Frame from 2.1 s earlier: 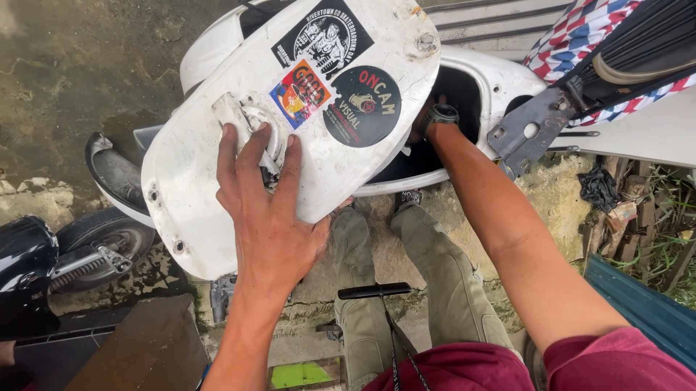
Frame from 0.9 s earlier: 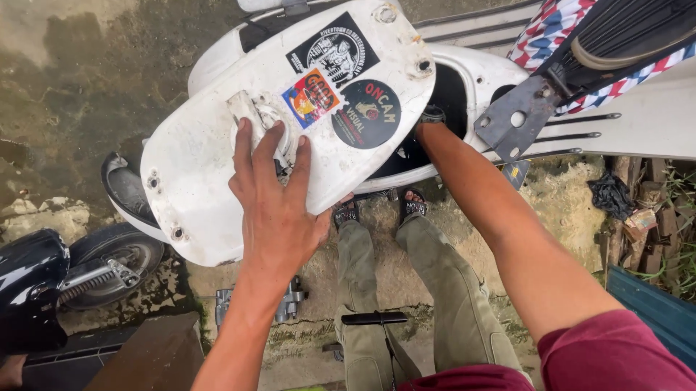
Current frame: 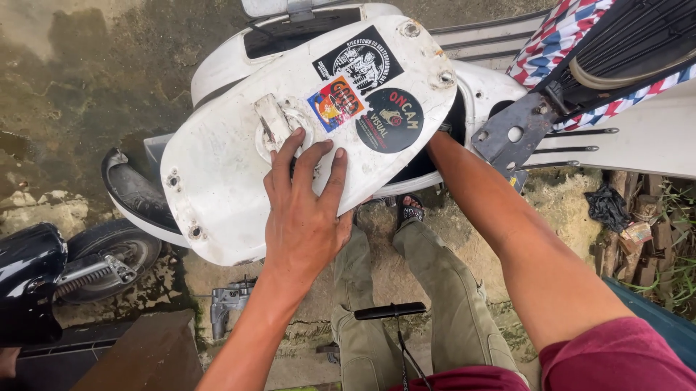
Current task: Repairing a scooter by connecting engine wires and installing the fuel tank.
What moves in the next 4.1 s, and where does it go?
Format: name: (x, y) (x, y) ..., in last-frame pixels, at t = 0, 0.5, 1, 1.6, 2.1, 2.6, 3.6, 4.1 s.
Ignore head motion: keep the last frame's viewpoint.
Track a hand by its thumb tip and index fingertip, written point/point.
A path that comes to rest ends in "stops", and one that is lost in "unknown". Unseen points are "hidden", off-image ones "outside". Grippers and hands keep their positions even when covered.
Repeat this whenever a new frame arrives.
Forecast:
white fuel tank with stickers: (304, 137) (312, 135) (318, 136) (322, 143) (321, 147) (323, 150) (321, 150) (342, 130)
left hand: (341, 204)/(339, 153) (349, 204)/(345, 153) (353, 202)/(355, 154) (353, 207)/(358, 164) (350, 216)/(355, 172) (348, 213)/(360, 176) (359, 213)/(369, 172) (401, 218)/(354, 126)
right hand: (437, 123)/(426, 114) (451, 54)/(437, 38) (489, 122)/(476, 108) (421, 192)/(417, 188) (401, 188)/(395, 181) (395, 182)/(393, 175) (464, 92)/(469, 79) (461, 67)/(462, 93)

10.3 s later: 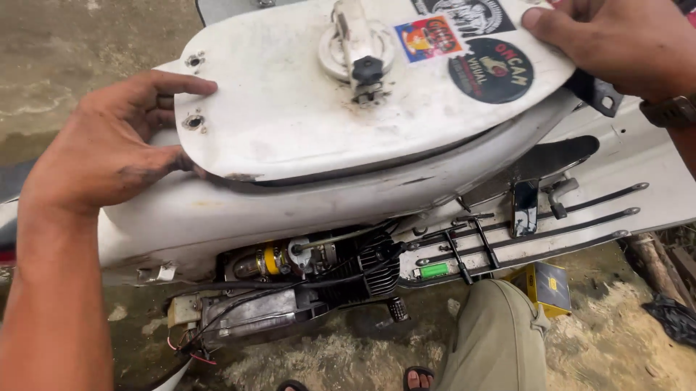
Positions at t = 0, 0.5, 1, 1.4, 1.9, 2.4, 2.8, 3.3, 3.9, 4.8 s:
white fuel tank with stickers: (364, 87) (383, 106) (416, 93) (389, 98) (388, 98) (371, 94) (346, 96) stops
scooter seat with checkered cover: hidden hidden (610, 2) outside outside (603, 14) outside outside outside outside
left hand: (213, 164)/(212, 90) (199, 168)/(195, 104) (409, 153)/(395, 48) (521, 107)/(548, 60) (564, 90)/(564, 85) (603, 99)/(566, 67) outside outside outside outside
right hand: (527, 17)/(554, 51) (489, 31)/(513, 36) outside outside outside outside outside outside outside outside

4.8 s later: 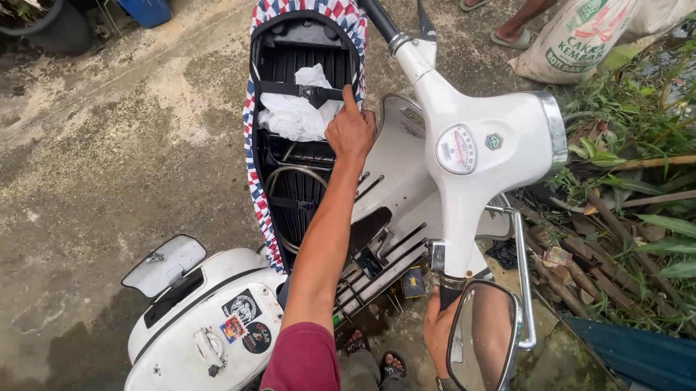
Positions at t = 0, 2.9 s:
scooter seat with checkered cover: (304, 125) (291, 205)
left hand: (363, 111)/(345, 85) (228, 179)/(218, 183)
right hand: (436, 306)/(436, 286) (473, 308)/(485, 305)

